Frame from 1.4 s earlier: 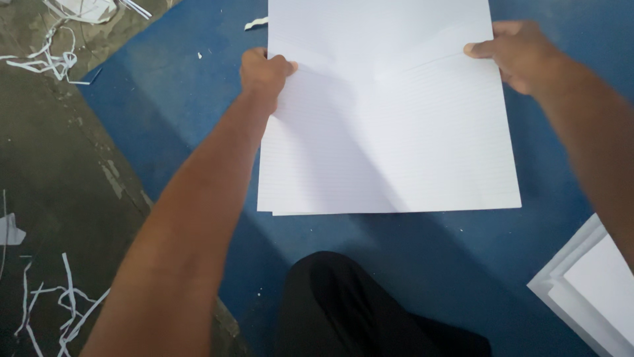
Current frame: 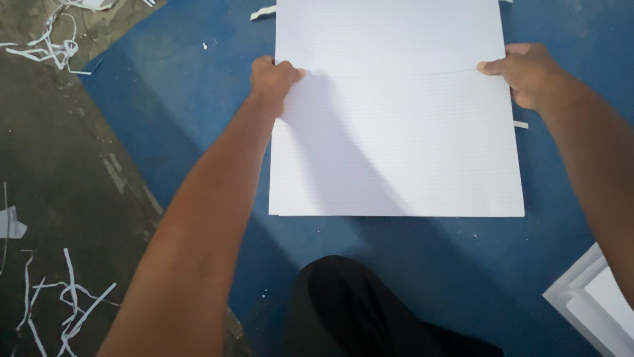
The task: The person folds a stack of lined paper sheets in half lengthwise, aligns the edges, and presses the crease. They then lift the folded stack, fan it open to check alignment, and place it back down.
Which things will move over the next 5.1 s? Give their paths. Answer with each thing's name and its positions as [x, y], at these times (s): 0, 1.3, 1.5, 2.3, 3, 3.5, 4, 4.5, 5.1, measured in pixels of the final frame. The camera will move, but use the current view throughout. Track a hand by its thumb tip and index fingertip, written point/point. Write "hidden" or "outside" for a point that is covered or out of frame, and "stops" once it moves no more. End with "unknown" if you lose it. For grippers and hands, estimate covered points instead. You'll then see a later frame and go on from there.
stack of white lined paper sheets: [392, 75] [391, 75] [391, 73] [386, 72] [384, 70] [386, 71] [384, 67] [389, 70] [397, 89]
left hand: [300, 72]/[288, 66] [301, 76]/[284, 67] [301, 75]/[283, 66] [299, 78]/[282, 73] [289, 68]/[276, 73] [291, 68]/[281, 75] [282, 73]/[279, 84] [282, 161]/[282, 172] [294, 161]/[297, 166]
right hand: [480, 65]/[489, 58] [481, 63]/[486, 57] [482, 62]/[487, 56] [476, 66]/[494, 62] [481, 50]/[494, 61] [472, 44]/[492, 54] [512, 33]/[518, 52] [508, 124]/[518, 143] [501, 131]/[491, 143]

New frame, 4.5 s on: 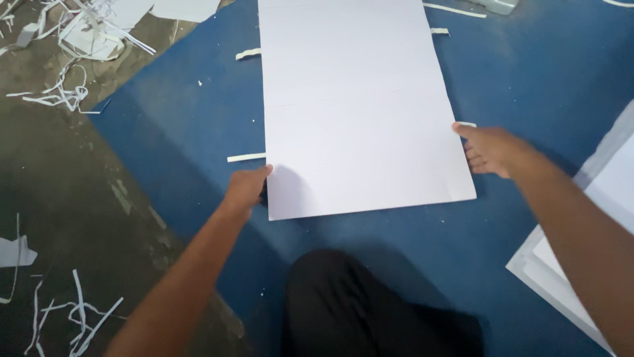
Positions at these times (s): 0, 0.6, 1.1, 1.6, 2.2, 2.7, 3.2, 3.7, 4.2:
stack of white lined paper sheets: [355, 85] [362, 100] [355, 99] [359, 100] [360, 100] [357, 97] [358, 96] [350, 104] [349, 102]
left hand: [268, 166]/[268, 177] [279, 164]/[282, 172] [254, 199]/[249, 204] [287, 204]/[293, 214] [295, 193]/[317, 206] [293, 193]/[315, 202] [267, 205]/[269, 215] [278, 196]/[281, 200] [273, 197]/[273, 196]
right hand: [454, 126]/[468, 143] [446, 129]/[444, 143] [527, 151]/[496, 192] [473, 188]/[436, 212] [481, 182]/[433, 165] [479, 179]/[428, 171] [487, 191]/[457, 218] [448, 183]/[462, 181] [452, 184]/[454, 184]

